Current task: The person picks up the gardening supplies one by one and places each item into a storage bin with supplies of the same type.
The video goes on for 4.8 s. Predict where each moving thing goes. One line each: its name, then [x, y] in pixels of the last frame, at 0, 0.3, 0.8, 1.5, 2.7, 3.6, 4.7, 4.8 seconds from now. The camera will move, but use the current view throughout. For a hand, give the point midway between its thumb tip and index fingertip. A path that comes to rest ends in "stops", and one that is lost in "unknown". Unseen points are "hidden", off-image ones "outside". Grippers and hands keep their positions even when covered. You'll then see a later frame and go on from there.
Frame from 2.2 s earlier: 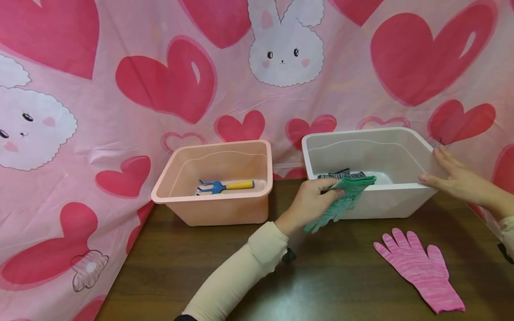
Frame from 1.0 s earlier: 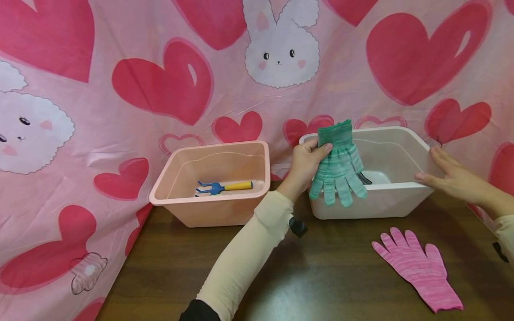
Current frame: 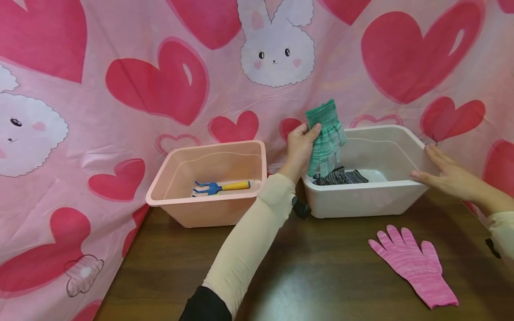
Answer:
green knit glove: [326, 138] [330, 146] [309, 168] stops
pink knit glove: [414, 265] [414, 265] [414, 265] [414, 265] [414, 265] [382, 255] [398, 240] [394, 241]
left hand: [323, 121] [326, 126] [298, 126] [363, 160] [416, 284] [395, 274] [393, 236] [392, 234]

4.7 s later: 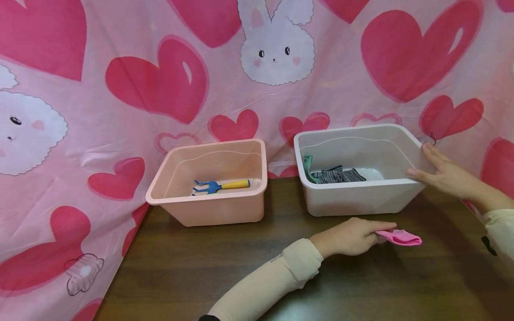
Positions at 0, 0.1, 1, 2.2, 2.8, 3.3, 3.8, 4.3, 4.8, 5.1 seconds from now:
pink knit glove: [397, 237] [393, 238] [367, 233] [334, 187] [310, 178] [288, 166] [276, 152] [301, 130] [313, 122] [312, 111]
left hand: [393, 234] [391, 232] [372, 227] [335, 185] [307, 172] [282, 155] [278, 143] [302, 126] [314, 114] [315, 110]

